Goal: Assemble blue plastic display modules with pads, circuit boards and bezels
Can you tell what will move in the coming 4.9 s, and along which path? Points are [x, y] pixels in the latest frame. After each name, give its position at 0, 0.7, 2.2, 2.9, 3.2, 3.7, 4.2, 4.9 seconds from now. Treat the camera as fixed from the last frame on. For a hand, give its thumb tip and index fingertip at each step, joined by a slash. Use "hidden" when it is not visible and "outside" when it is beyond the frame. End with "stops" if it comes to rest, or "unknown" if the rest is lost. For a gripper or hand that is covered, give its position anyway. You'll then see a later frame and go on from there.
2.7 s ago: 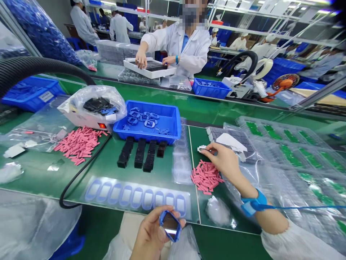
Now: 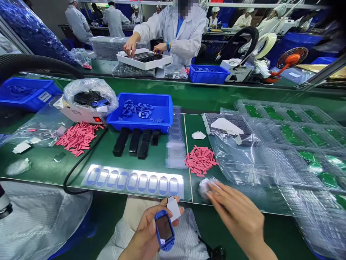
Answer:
blue display housing: [164, 230] outside outside [73, 255] [115, 253] [154, 243] [164, 235] [172, 229]
white pad: [174, 209] [128, 240] [27, 243] [113, 232] [159, 223] [191, 217] [179, 238] [173, 229]
left hand: [153, 221]/[168, 214] outside outside [58, 253]/[84, 229] [100, 257]/[126, 225] [142, 251]/[156, 217] [159, 247]/[164, 213] [166, 231]/[172, 211]
right hand: [215, 199]/[210, 198] [132, 237]/[122, 241] [25, 239]/[19, 246] [118, 233]/[110, 224] [169, 221]/[154, 229] [198, 213]/[182, 226] [183, 256]/[180, 241] [202, 190]/[200, 189]

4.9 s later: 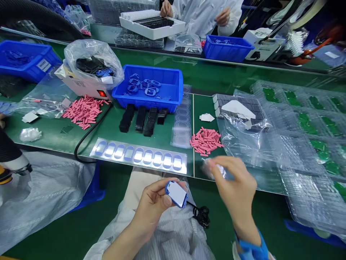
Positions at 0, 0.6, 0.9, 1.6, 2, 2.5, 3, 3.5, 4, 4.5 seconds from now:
blue display housing: [176, 194] [171, 189] [170, 190] [170, 189] [171, 194] [171, 194] [172, 194] [172, 191] stops
white pad: [177, 194] [171, 189] [170, 189] [170, 187] [171, 193] stops
small pink strip: hidden hidden [196, 149] [194, 167] [183, 197] [180, 200] [176, 205] [182, 193] [180, 193] [177, 189]
left hand: [171, 194]/[176, 180] [167, 189]/[172, 176] [165, 190]/[170, 177] [162, 185]/[170, 175] [162, 189]/[172, 179] [162, 186]/[174, 179] [163, 188]/[174, 179] [165, 197]/[169, 178] [160, 196]/[166, 176] [169, 204]/[179, 194]
right hand: [206, 165]/[204, 165] [201, 149]/[202, 152] [195, 150]/[198, 149] [203, 164]/[202, 162] [185, 190]/[185, 194] [186, 192]/[181, 196] [190, 215]/[179, 196] [175, 204]/[179, 181] [176, 202]/[177, 183] [175, 198]/[174, 187]

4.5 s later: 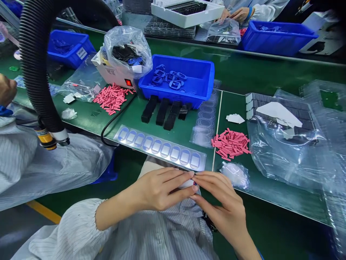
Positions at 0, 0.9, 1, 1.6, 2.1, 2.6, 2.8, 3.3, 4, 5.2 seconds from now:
blue display housing: [188, 185] [171, 147] [169, 147] [135, 142] [127, 138] [112, 140] [112, 145] [129, 147] [188, 174] [197, 147]
clear sheet of blue bezels: [158, 147] [158, 147] [158, 147] [153, 147] [155, 148] [163, 145] [182, 139] [199, 144] [201, 130] [201, 130]
blue bezel with clear window: hidden hidden hidden hidden hidden hidden hidden [181, 177] [196, 162] hidden
left hand: [185, 196]/[199, 190] [167, 143]/[171, 139] [164, 143]/[169, 139] [129, 141]/[134, 135] [119, 137]/[126, 131] [105, 139]/[111, 133] [104, 143]/[111, 137] [123, 145]/[127, 139] [189, 170]/[190, 165] [201, 141]/[203, 138]
right hand: [191, 192]/[191, 182] [191, 168]/[188, 158] [191, 169]/[188, 160] [185, 168]/[183, 155] [191, 173]/[184, 167] [219, 163]/[205, 160] [231, 129]/[220, 129] [234, 113]/[220, 111] [194, 180]/[194, 169] [205, 180]/[205, 165]

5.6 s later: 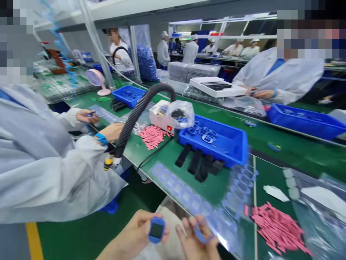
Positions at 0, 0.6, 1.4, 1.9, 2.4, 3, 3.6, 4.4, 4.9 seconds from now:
blue display housing: [157, 230] [90, 203] [84, 195] [117, 194] [227, 238] [247, 239] [244, 234] [256, 237] [256, 239]
blue bezel with clear window: [201, 233] [106, 181] [107, 184] [155, 219] outside outside [260, 247] [257, 239] [254, 236]
left hand: [151, 225]/[160, 220] [91, 202]/[93, 191] [85, 199]/[87, 185] [114, 197]/[120, 184] [219, 227]/[229, 226] [237, 230]/[249, 226] [242, 234]/[241, 223] [233, 231]/[253, 231] [248, 243]/[266, 239]
right hand: [209, 237]/[198, 218] [109, 175]/[102, 178] [109, 179]/[100, 185] [160, 216]/[147, 214] outside/[230, 239] outside/[302, 258] [257, 259]/[278, 239] [255, 248]/[277, 235] [248, 251]/[276, 243]

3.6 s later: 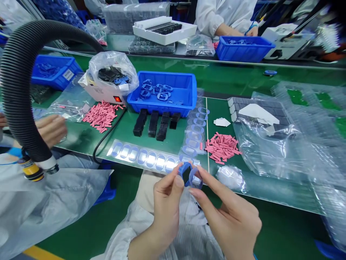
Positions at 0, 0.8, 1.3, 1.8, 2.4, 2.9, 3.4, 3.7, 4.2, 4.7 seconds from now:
blue display housing: [185, 173] [192, 171] [195, 172] [201, 190] [198, 188] [200, 191] [195, 188] [194, 186] [197, 179] [201, 192]
blue bezel with clear window: [195, 178] [194, 172] [195, 170] [201, 187] [198, 187] [200, 188] [195, 186] [194, 183] [197, 177] [201, 190]
left hand: [181, 175]/[184, 165] [173, 177]/[191, 167] [190, 178]/[199, 169] [200, 194]/[203, 185] [197, 191]/[202, 187] [191, 192]/[199, 189] [192, 190]/[193, 189] [189, 186]/[190, 188] [193, 184]/[196, 177] [198, 196]/[202, 187]
right hand: [195, 187]/[202, 167] [194, 179]/[201, 164] [194, 182]/[204, 169] [203, 190]/[200, 187] [204, 191]/[200, 187] [199, 190]/[203, 182] [203, 191]/[200, 189] [202, 194]/[200, 189] [194, 187]/[200, 172] [207, 193]/[205, 189]

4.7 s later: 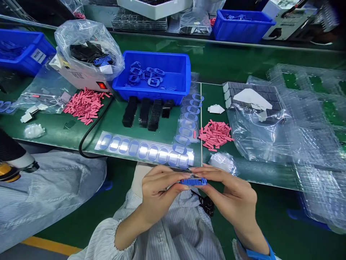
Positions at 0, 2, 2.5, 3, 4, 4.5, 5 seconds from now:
blue display housing: [193, 181] hidden hidden [218, 199] [196, 180] stops
white pad: hidden hidden hidden [218, 199] [197, 181] hidden hidden
green circuit board: hidden outside outside [283, 171] [211, 178] [199, 183] [194, 183]
right hand: [199, 181]/[196, 179] outside outside [297, 170]/[299, 156] [213, 186]/[216, 168] [207, 193]/[203, 174] [207, 192]/[199, 176]

